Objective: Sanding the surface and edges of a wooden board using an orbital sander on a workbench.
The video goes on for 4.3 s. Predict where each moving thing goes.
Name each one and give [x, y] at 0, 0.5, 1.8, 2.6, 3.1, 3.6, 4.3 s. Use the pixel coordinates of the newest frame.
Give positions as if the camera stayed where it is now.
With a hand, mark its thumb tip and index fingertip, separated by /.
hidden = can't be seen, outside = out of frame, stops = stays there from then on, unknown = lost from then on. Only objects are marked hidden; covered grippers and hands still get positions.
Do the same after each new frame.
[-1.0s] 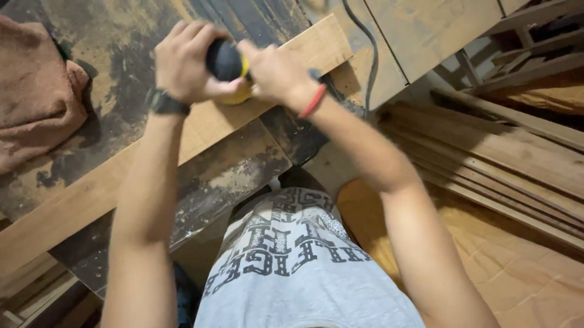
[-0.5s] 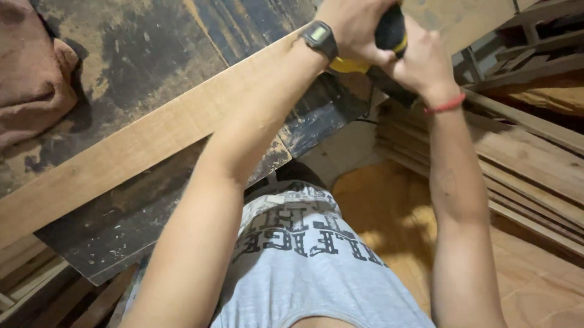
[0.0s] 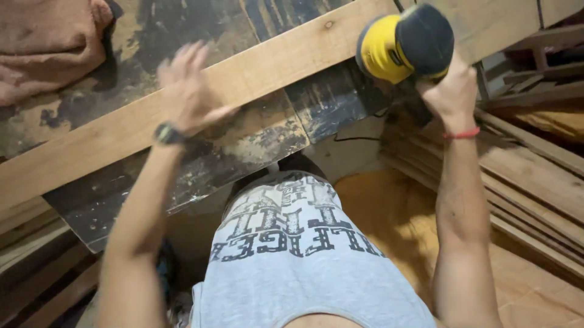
yellow and black orbital sander: [406, 47] [372, 48] outside [251, 94] [354, 27] [296, 45] [233, 71]
long wooden board: [157, 114] [169, 114] [135, 144] [137, 144] [130, 138] [130, 137] [61, 203]
left hand: [248, 100]/[217, 48] [157, 115]/[160, 94] [140, 159]/[117, 130] [144, 159]/[120, 139] [135, 151]/[114, 131] [135, 154]/[111, 132] [154, 161]/[104, 139]
right hand: [421, 74]/[435, 42] [371, 61]/[423, 17] outside [266, 122]/[288, 71] [352, 61]/[389, 32] [298, 88]/[335, 27] [248, 80]/[218, 20]

